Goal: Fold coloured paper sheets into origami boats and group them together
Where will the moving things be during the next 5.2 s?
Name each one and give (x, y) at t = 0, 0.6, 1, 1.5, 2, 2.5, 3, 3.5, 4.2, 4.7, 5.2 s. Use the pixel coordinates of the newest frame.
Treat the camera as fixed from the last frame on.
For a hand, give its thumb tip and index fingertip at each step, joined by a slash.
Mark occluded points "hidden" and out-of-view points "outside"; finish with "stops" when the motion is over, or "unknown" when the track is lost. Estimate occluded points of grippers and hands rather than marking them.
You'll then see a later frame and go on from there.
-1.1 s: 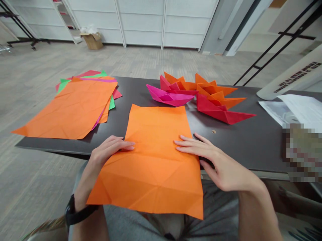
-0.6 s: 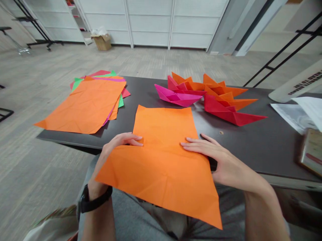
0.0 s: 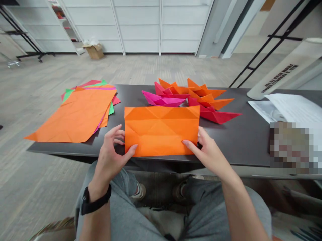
orange paper sheet: (161, 132) (159, 134) (161, 131) (166, 144) (164, 140) (163, 138) (165, 136) (165, 136) (164, 135) (166, 135) (167, 136)
left hand: (134, 144)/(123, 127) (150, 154)/(157, 144) (155, 166)/(168, 146) (154, 161)/(159, 158) (147, 153)/(149, 151) (147, 148)/(135, 127) (152, 151)/(161, 145) (158, 158)/(164, 148) (153, 158)/(158, 151) (148, 146)/(145, 138) (148, 144)/(145, 132)
right hand: (184, 140)/(184, 128) (182, 142)/(175, 140) (169, 166)/(161, 144) (182, 157)/(175, 150) (184, 190)/(172, 154) (184, 146)/(186, 127) (184, 142)/(179, 137) (178, 151)/(170, 143) (187, 153)/(180, 149) (186, 152)/(181, 154) (191, 146)/(189, 148)

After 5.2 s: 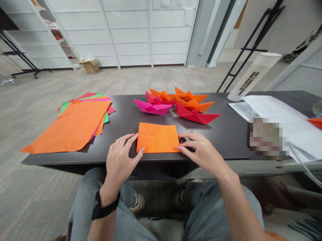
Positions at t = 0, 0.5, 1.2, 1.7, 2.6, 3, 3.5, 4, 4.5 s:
orange paper sheet: (158, 139) (160, 145) (154, 136) (152, 135) (153, 144) (155, 144) (157, 144) stops
left hand: (141, 147)/(138, 136) (142, 157)/(149, 159) (149, 154)/(155, 147) (155, 156)/(160, 154) (135, 166)/(143, 157) (138, 151)/(140, 139) (151, 146)/(152, 140) (156, 155)/(158, 147) (156, 155)/(160, 146)
right hand: (179, 146)/(178, 148) (186, 145)/(178, 132) (170, 152)/(167, 153) (171, 140)/(166, 142) (165, 150)/(159, 147) (164, 149)/(159, 149) (165, 150)/(158, 148) (165, 151)/(160, 151) (165, 147)/(164, 126)

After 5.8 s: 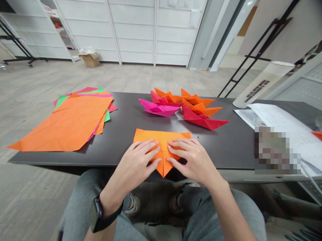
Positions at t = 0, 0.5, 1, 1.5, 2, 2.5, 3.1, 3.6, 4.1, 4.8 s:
orange paper sheet: (163, 147) (164, 148) (162, 163) (164, 148) (162, 148) (162, 151) (160, 145) (164, 139) (163, 142) (162, 142)
left hand: (159, 158)/(162, 149) (145, 165)/(150, 150) (137, 163)/(141, 167) (133, 149)/(125, 136) (138, 143)/(139, 140) (137, 164)/(142, 155) (136, 147)/(140, 144) (153, 162)/(163, 152) (135, 160)/(142, 150) (145, 148)/(146, 138)
right hand: (169, 158)/(167, 152) (182, 163)/(176, 147) (187, 164)/(178, 160) (191, 146)/(196, 133) (186, 143)/(185, 139) (187, 168)/(180, 154) (184, 147)/(182, 142) (158, 171)/(152, 150) (185, 164)/(180, 147) (185, 156)/(179, 150)

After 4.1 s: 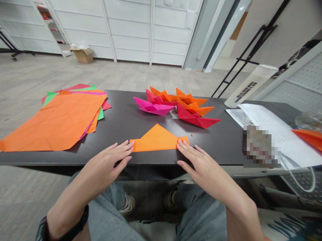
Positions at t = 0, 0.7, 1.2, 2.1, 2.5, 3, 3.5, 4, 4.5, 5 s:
left hand: (130, 158)/(136, 148) (139, 146)/(141, 136) (139, 147)/(143, 138) (137, 145)/(140, 146) (137, 147)/(139, 145) (138, 146)/(139, 145) (138, 146)/(139, 145) (142, 149)/(141, 149) (143, 148)/(142, 149) (141, 145)/(139, 146)
right hand: (179, 161)/(174, 144) (179, 154)/(173, 147) (180, 147)/(181, 136) (185, 144)/(185, 133) (182, 148)/(181, 135) (183, 146)/(181, 136) (184, 148)/(181, 137) (185, 146)/(178, 144) (184, 143)/(188, 139) (187, 146)/(186, 145)

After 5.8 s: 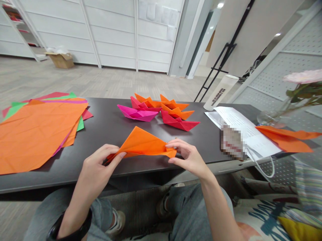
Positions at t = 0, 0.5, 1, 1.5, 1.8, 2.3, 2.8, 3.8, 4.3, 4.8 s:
orange paper sheet: (142, 144) (143, 144) (142, 144) (146, 146) (149, 144) (152, 143) (149, 139) (147, 139) (148, 142) (145, 140)
left hand: (125, 154)/(124, 155) (126, 154)/(124, 155) (125, 154)/(123, 155) (115, 157)/(118, 153) (113, 151)/(115, 149) (123, 161)/(124, 159) (117, 150)/(120, 148) (119, 153)/(118, 146) (121, 154)/(120, 152) (120, 149)/(115, 150)
right hand: (169, 167)/(165, 148) (171, 145)/(172, 140) (165, 149)/(165, 148) (167, 146)/(169, 147) (168, 146)/(170, 146) (169, 144)/(171, 143) (167, 146)/(170, 146) (167, 147)/(168, 146) (167, 146)/(166, 145) (168, 145)/(165, 146)

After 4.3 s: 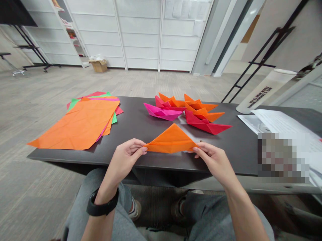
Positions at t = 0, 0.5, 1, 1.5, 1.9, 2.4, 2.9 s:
orange paper sheet: (173, 141) (170, 139) (171, 137) (150, 138) (156, 142) (156, 139) (162, 147)
left hand: (148, 148)/(147, 147) (147, 144)/(142, 145) (146, 144)/(141, 141) (153, 146)/(151, 149) (163, 155)/(160, 148) (162, 151)/(160, 150) (157, 150)/(157, 152)
right hand: (192, 147)/(190, 147) (194, 146)/(189, 148) (195, 144)/(191, 145) (179, 152)/(181, 137) (166, 163)/(158, 152) (166, 161)/(157, 157) (165, 161)/(160, 153)

